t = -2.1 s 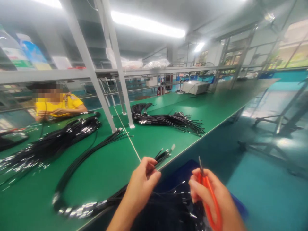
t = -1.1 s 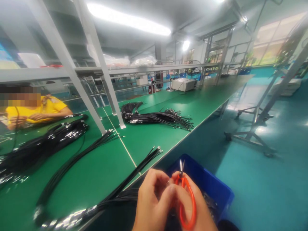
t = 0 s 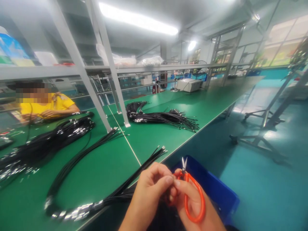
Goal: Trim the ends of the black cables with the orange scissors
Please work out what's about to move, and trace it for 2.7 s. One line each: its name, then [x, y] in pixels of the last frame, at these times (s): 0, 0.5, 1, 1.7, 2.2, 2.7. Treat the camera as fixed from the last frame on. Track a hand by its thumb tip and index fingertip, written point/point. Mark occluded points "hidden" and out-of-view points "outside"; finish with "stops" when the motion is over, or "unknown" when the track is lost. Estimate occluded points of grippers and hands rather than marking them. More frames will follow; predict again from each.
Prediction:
orange scissors: [188, 187] [189, 187] [188, 183] [180, 191] [177, 202] [174, 200]
black cable: [172, 179] [170, 180] [168, 180] [167, 178] [157, 175] [163, 178]
left hand: [174, 175]/[172, 182] [162, 179]/[171, 177] [168, 182]/[170, 188] [168, 182]/[171, 186] [159, 175]/[161, 174] [163, 179]/[166, 179]
right hand: [177, 177]/[176, 175] [177, 175]/[179, 172] [174, 171]/[175, 170] [172, 177]/[172, 174] [165, 204]/[166, 194] [160, 200]/[160, 194]

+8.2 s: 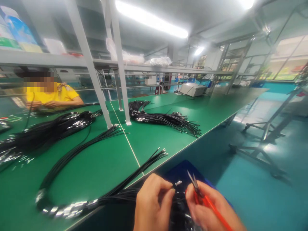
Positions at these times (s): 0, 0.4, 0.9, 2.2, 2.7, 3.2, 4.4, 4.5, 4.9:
orange scissors: hidden [210, 196] [213, 192] [198, 195] [191, 196] [190, 192] stops
black cable: [174, 186] [179, 186] [142, 168] hidden hidden hidden hidden hidden hidden
black cable: hidden hidden hidden [178, 192] [178, 187] [175, 184] [175, 184] [175, 184] [168, 181]
left hand: [169, 187]/[173, 193] [175, 187]/[180, 193] [134, 168]/[138, 172] [177, 197]/[172, 200] [178, 186]/[175, 190] [176, 181]/[172, 183] [178, 181]/[172, 187] [177, 181]/[173, 187] [161, 179]/[169, 174]

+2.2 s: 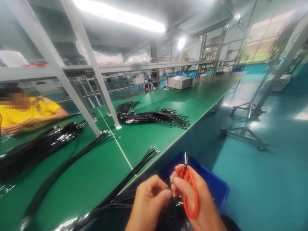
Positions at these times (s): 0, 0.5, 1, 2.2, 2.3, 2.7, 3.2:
orange scissors: [188, 185] [181, 188] [180, 184] stops
black cable: [170, 187] [169, 181] [166, 179] [164, 180] [164, 180] [159, 178] [160, 178]
left hand: [171, 191]/[167, 195] [169, 181]/[167, 185] [166, 177]/[163, 179] [166, 177]/[163, 183] [166, 177]/[164, 183] [153, 178]/[159, 171] [160, 181]/[162, 185]
right hand: [173, 175]/[176, 169] [168, 178]/[171, 174] [169, 177]/[168, 172] [167, 176]/[166, 173] [169, 176]/[168, 176] [168, 175]/[168, 170] [167, 174]/[167, 171]

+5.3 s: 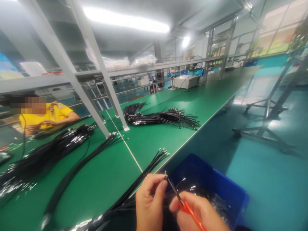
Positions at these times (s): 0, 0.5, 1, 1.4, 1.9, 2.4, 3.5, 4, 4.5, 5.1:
orange scissors: [186, 207] [184, 204] [195, 198] [187, 187] [195, 189] [190, 190] [187, 202] [205, 196] [208, 186] [206, 187]
black cable: [166, 178] [168, 181] [171, 180] [175, 185] [174, 182] [175, 185] [166, 184] [172, 184] [145, 174] hidden
left hand: [164, 180]/[167, 179] [167, 182]/[171, 185] [170, 183]/[174, 184] [175, 186]/[179, 194] [171, 184]/[173, 189] [173, 187]/[176, 193] [167, 186]/[167, 191] [172, 188]/[174, 191] [139, 176]/[142, 179] [179, 182]/[183, 187]
right hand: [168, 209]/[174, 211] [167, 199]/[169, 207] [180, 189]/[183, 183] [176, 177]/[179, 172] [180, 180]/[184, 173] [178, 179]/[181, 173] [182, 199]/[175, 209] [207, 197]/[188, 196] [191, 174]/[193, 169] [189, 174]/[193, 168]

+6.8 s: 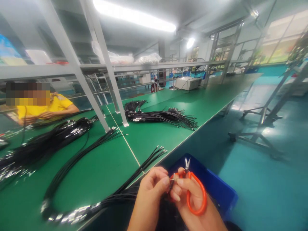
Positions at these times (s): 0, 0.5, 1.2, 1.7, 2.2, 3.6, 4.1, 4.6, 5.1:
orange scissors: [191, 186] [187, 184] [192, 188] [181, 195] hidden [178, 198] [197, 191] [198, 187] [191, 188]
black cable: [170, 180] [167, 178] [165, 178] [161, 176] [162, 176] [166, 177] [170, 178] [174, 179] [173, 180]
left hand: [169, 176]/[167, 180] [164, 180]/[167, 177] [166, 181]/[164, 188] [164, 178]/[162, 183] [163, 178]/[163, 180] [163, 178]/[168, 180] [167, 179]/[169, 181] [168, 179]/[171, 187] [169, 178]/[170, 187]
right hand: [177, 176]/[178, 173] [176, 174]/[175, 171] [173, 174]/[178, 170] [176, 186]/[171, 183] unknown

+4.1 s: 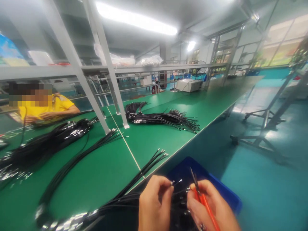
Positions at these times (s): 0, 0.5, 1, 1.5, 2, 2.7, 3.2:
orange scissors: [201, 199] [203, 196] [194, 196] [189, 203] [189, 204] [207, 191] [203, 190]
black cable: [172, 184] [176, 185] [175, 186] [169, 182] [169, 181] [141, 169] hidden
left hand: [169, 185]/[171, 188] [170, 185]/[173, 194] [171, 184]/[172, 194] [169, 186]/[165, 188] [169, 185]/[165, 188] [134, 170]/[136, 174] [134, 168]/[135, 172]
right hand: [183, 191]/[190, 188] [184, 185]/[193, 180] [177, 184]/[186, 180] [186, 210]/[179, 203] [175, 210]/[182, 200] [186, 179]/[190, 177] [185, 176]/[189, 176]

